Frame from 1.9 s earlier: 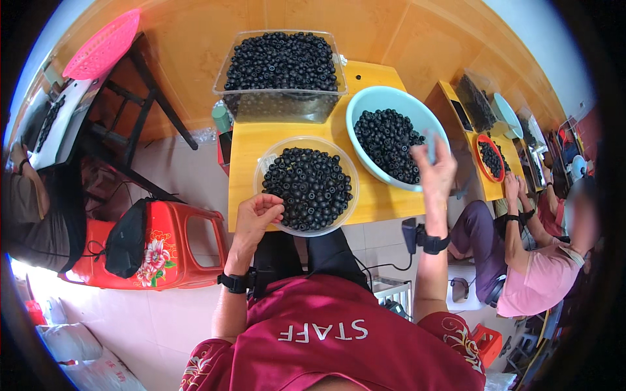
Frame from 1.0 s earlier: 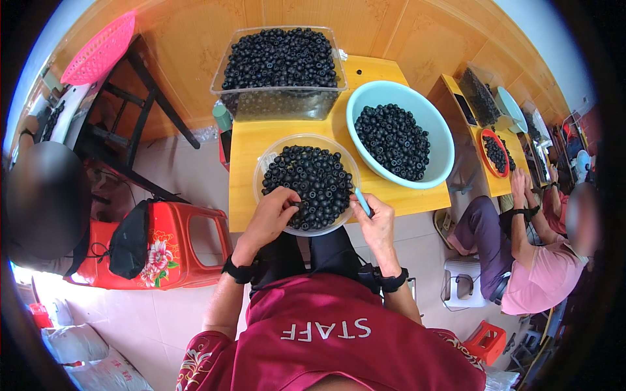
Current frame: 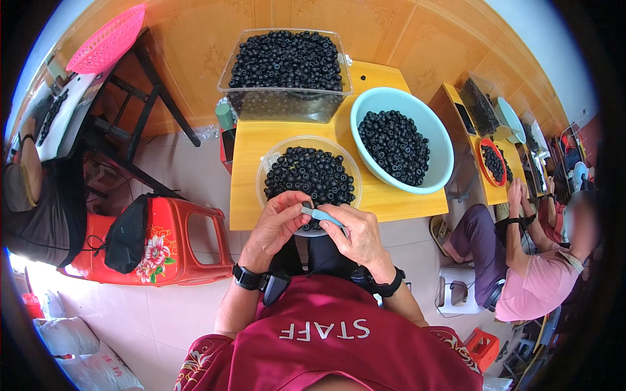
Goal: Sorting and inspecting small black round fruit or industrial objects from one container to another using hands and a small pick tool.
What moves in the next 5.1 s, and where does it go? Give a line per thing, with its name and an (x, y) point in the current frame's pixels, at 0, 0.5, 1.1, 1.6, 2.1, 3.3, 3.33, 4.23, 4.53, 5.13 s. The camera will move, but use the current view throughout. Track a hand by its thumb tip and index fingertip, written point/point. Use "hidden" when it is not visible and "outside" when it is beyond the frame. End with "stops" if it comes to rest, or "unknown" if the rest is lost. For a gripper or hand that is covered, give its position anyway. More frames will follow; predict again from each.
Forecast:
small blue-handled knife: (323, 216) (322, 215) (338, 204) (322, 210) (320, 219) (365, 202) (365, 201) (339, 210) (325, 213) (323, 213)
small black bead: (306, 205) (306, 205) (308, 208) (306, 221) hidden hidden hidden hidden hidden hidden
left hand: (299, 204)/(304, 196) (298, 204)/(300, 200) (301, 208)/(300, 200) (302, 221)/(298, 213) (306, 218)/(303, 209) (320, 221)/(324, 210) (320, 221)/(324, 211) (300, 203)/(302, 190) (301, 204)/(301, 193) (298, 205)/(298, 199)
right hand: (324, 224)/(324, 212) (323, 222)/(323, 210) (325, 214)/(328, 199) (309, 222)/(309, 219) (311, 228)/(313, 213) (359, 205)/(359, 199) (358, 205)/(358, 199) (335, 215)/(335, 205) (325, 219)/(325, 209) (320, 220)/(321, 209)

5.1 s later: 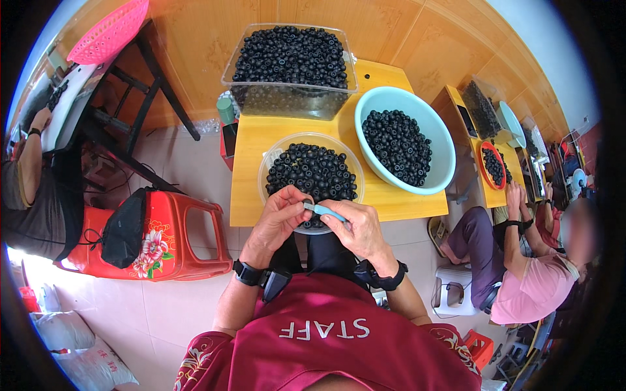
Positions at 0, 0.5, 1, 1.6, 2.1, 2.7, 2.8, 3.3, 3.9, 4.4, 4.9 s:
small blue-handled knife: (326, 211) (340, 191) (330, 202) (338, 202) (329, 220) (328, 219) (327, 217) (319, 225) (411, 174) (364, 200) (351, 206)
small black bead: (307, 202) (307, 210) (311, 212) (317, 214) (312, 207) (310, 207) (310, 206) hidden hidden hidden hidden
left hand: (301, 202)/(301, 197) (301, 211)/(300, 204) (308, 214)/(306, 206) (310, 215)/(311, 206) (304, 207)/(305, 199) (304, 209)/(305, 200) (303, 209)/(304, 201) (309, 222)/(308, 212) (293, 210)/(295, 202) (308, 216)/(313, 213) (309, 202)/(311, 195)
right hand: (323, 218)/(324, 207) (339, 196)/(340, 190) (313, 212)/(316, 207) (323, 210)/(324, 208) (329, 227)/(331, 219) (325, 226)/(329, 218) (326, 223)/(330, 216) (309, 231)/(316, 214) (402, 176)/(411, 163) (359, 205)/(362, 198) (345, 213)/(347, 204)

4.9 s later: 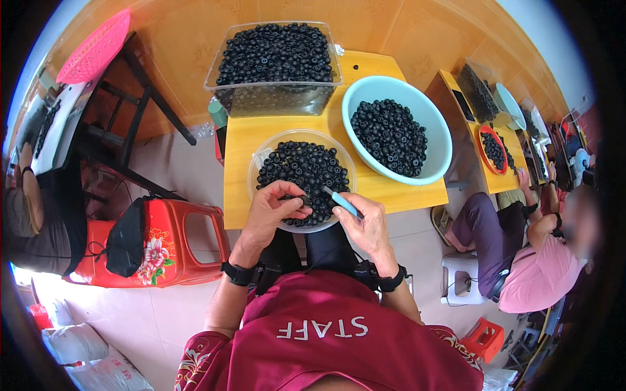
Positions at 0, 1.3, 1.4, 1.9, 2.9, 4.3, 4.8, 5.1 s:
small blue-handled knife: (342, 202) (340, 188) (340, 186) (317, 203) (419, 165) (317, 212) stops
small black bead: (303, 200) (297, 217) (297, 213) (301, 213) hidden hidden hidden hidden
left hand: (299, 201)/(301, 193) (290, 215)/(292, 206) (290, 213)/(292, 204) (295, 215)/(295, 206) (289, 207)/(289, 199) (290, 200)/(295, 189) (291, 203)/(292, 196) (289, 202)/(288, 197)
right hand: (337, 210)/(339, 200) (337, 192)/(337, 185) (337, 192)/(338, 185) (302, 219)/(305, 210) (406, 166)/(415, 153) (318, 221)/(319, 211) (317, 220)/(319, 211) (317, 214)/(319, 207)

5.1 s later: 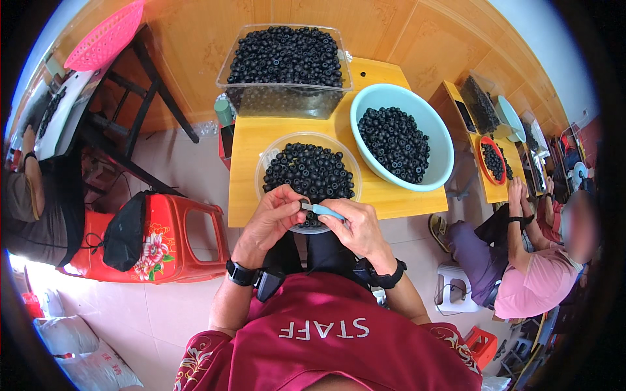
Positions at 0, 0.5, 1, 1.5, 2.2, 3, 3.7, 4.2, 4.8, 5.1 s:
small blue-handled knife: (323, 210) (329, 203) (330, 205) (403, 164) (376, 194) (346, 206) (322, 209) (344, 187) (328, 204) (329, 206)
small black bead: (304, 203) (311, 207) (313, 215) hidden hidden hidden hidden hidden hidden hidden
small black bead: hidden hidden hidden hidden hidden (299, 190) (304, 199) (306, 218) (311, 216) (314, 224)
left hand: (297, 202)/(296, 198) (305, 208)/(302, 200) (309, 217)/(308, 208) (289, 193)/(290, 187) (303, 189)/(306, 178) (293, 191)/(293, 182) (297, 200)/(299, 190) (299, 214)/(298, 207) (305, 215)/(304, 208) (308, 221)/(306, 215)
right hand: (323, 216)/(325, 208) (314, 216)/(318, 201) (314, 216)/(318, 212) (387, 172)/(390, 164) (368, 197)/(369, 192) (343, 211)/(343, 200) (323, 219)/(322, 202) (341, 195)/(341, 182) (313, 217)/(315, 214) (315, 218)/(316, 217)

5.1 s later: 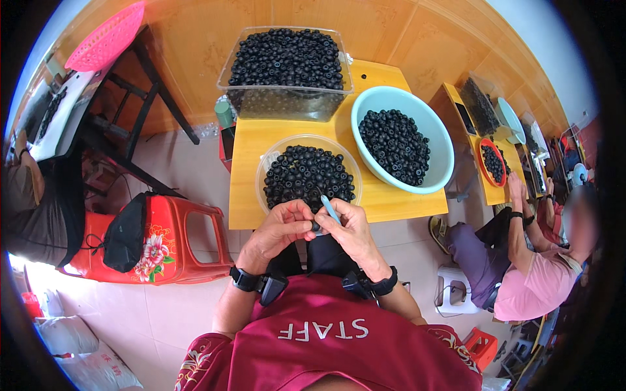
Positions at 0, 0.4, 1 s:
small blue-handled knife: (330, 208) (327, 217) (415, 155)
left hand: (309, 223)/(307, 217) (311, 216)/(307, 212) (295, 181)/(294, 170)
right hand: (316, 220)/(317, 219) (318, 227)/(321, 215) (414, 158)/(425, 144)

